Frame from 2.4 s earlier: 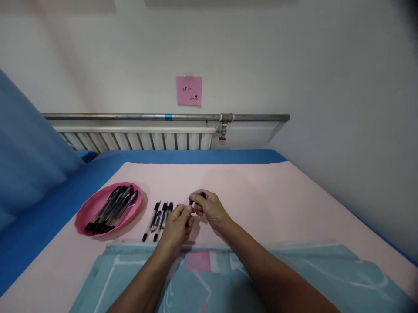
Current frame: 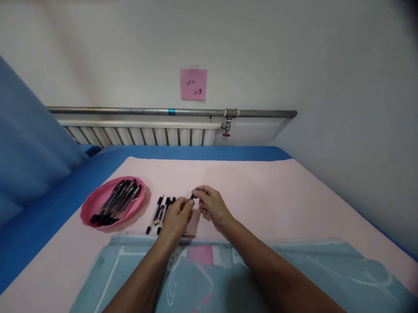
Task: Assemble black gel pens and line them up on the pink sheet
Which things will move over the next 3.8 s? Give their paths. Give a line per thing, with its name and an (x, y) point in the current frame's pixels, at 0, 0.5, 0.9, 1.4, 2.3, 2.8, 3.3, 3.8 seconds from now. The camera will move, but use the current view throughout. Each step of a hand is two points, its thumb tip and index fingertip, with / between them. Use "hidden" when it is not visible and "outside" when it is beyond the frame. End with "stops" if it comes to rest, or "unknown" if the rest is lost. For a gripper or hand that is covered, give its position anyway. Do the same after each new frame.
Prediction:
clear gel pen barrel with black ends: (189, 203) (188, 204) (189, 203) (191, 204) (189, 217) stops
thin black ink refill: hidden hidden hidden (197, 194) (220, 184) (207, 198) (201, 210) (194, 212)
left hand: (193, 200)/(190, 210) (193, 201)/(190, 210) (194, 201)/(191, 210) (195, 202)/(193, 211) (197, 203)/(198, 209) (195, 201)/(195, 207) (192, 203)/(191, 204) (181, 200)/(181, 201)
right hand: (193, 191)/(195, 193) (193, 192)/(196, 195) (193, 192)/(195, 195) (203, 184)/(204, 185) (230, 174)/(231, 176) (214, 182)/(216, 185) (202, 192)/(203, 194) (199, 202)/(198, 205)

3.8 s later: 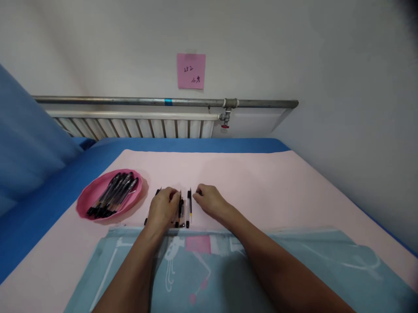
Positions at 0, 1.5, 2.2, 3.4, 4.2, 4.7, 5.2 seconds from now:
left hand: (178, 192)/(178, 193) (180, 197)/(180, 201) (182, 199)/(181, 203) (182, 200)/(181, 205) (171, 194)/(171, 197) stops
right hand: (196, 194)/(196, 197) (197, 200)/(194, 196) (198, 189)/(194, 186) (194, 199)/(195, 198) (196, 200)/(193, 200) stops

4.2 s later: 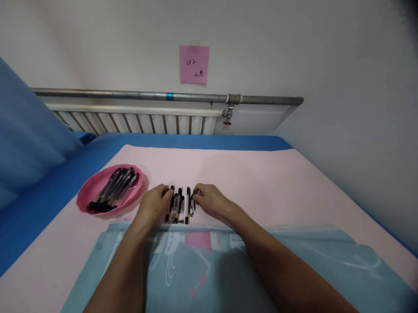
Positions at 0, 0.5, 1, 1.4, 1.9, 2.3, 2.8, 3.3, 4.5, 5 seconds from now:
clear gel pen barrel with black ends: hidden hidden hidden hidden hidden (172, 182) (188, 193) stops
clear and black pen cap: hidden hidden hidden hidden hidden (179, 170) (196, 181) (197, 182) (205, 180) (207, 179)
left hand: (171, 190)/(172, 193) (170, 190)/(170, 194) (170, 189)/(170, 193) (129, 181)/(126, 181) (131, 184)/(129, 187) (171, 181)/(172, 179) (192, 191)/(193, 195) (194, 192)/(195, 192) (194, 191)/(192, 199) (193, 187)/(194, 194)
right hand: (197, 197)/(194, 197) (194, 198)/(191, 198) (194, 197)/(191, 196) (199, 190)/(195, 191) (199, 191)/(196, 192) (198, 175)/(194, 180) (193, 177)/(195, 189) (195, 178)/(196, 188) (192, 179)/(198, 183) (194, 178)/(198, 179)

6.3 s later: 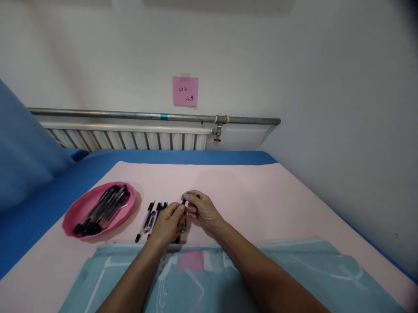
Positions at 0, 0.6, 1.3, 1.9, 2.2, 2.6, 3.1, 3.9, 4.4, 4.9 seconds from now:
clear gel pen barrel with black ends: (181, 208) (182, 208) (186, 211) (183, 210) (183, 210) (185, 215) (190, 220) (187, 223) (188, 219) (188, 223)
clear and black pen cap: (199, 197) (200, 196) (216, 187) (202, 195) (202, 196) (237, 183) (216, 186) (205, 193) (197, 200) (196, 215)
thin black ink refill: hidden hidden (196, 195) (187, 201) (187, 203) (214, 186) (201, 202) (195, 214) (191, 213) (190, 221)
left hand: (187, 205)/(184, 213) (187, 205)/(186, 213) (193, 208)/(190, 215) (188, 206)/(187, 212) (190, 207)/(187, 214) (193, 211)/(190, 219) (193, 205)/(191, 214) (188, 222)/(189, 226) (195, 225)/(196, 230) (186, 221)/(186, 224)
right hand: (185, 196)/(188, 196) (186, 196)/(188, 196) (203, 182)/(206, 184) (190, 195)/(192, 195) (189, 197)/(193, 198) (223, 178)/(227, 180) (207, 186)/(208, 187) (200, 197)/(199, 197) (192, 203)/(190, 203) (197, 222)/(196, 225)

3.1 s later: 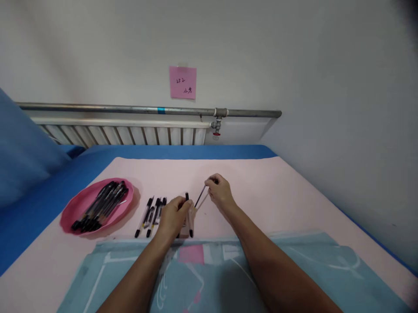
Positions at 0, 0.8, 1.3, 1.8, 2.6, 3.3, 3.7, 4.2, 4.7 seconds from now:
clear and black pen cap: (216, 181) (204, 188) (196, 194) (195, 209) (196, 210) (193, 207) (193, 213) stops
thin black ink refill: (200, 197) (194, 209) (190, 207) (189, 215) stops
left hand: (191, 200)/(191, 209) (187, 217)/(188, 220) (194, 220)/(195, 224) (185, 216)/(185, 219) (182, 214)/(182, 218) (179, 211)/(180, 214) (179, 211)/(180, 214) (123, 194)/(122, 193) (117, 198)/(111, 197)
right hand: (206, 181)/(207, 182) (199, 192)/(198, 192) (191, 198)/(189, 198) (196, 217)/(195, 220) (192, 223)/(192, 221) (197, 214)/(194, 211) (194, 208)/(193, 209) (198, 201)/(196, 202) (199, 201)/(196, 204)

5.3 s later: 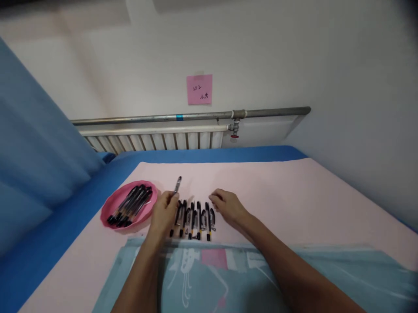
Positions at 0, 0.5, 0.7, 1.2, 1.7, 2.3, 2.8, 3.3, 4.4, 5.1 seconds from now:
black gel pen: (174, 195) (205, 208) (206, 209) (213, 207) (226, 201) (222, 205) (222, 205) (225, 203) (222, 204) (221, 204)
clear and black pen cap: (178, 183) (210, 193) (210, 194) (218, 190) (226, 194) (237, 198) (241, 197) (247, 193) (243, 197) (243, 199)
left hand: (176, 194)/(177, 198) (213, 204)/(213, 212) (213, 203)/(213, 210) (219, 200)/(220, 209) (232, 199)/(233, 204) (227, 202)/(229, 210) (228, 204)/(227, 213) (226, 203)/(229, 211) stops
right hand: (212, 196)/(210, 200) (207, 194)/(203, 199) (207, 194)/(203, 200) (217, 185)/(213, 190) (243, 187)/(243, 191) (226, 194)/(228, 203) (227, 195)/(227, 199) (233, 189)/(229, 192) (227, 193)/(225, 194) (226, 194)/(226, 197)

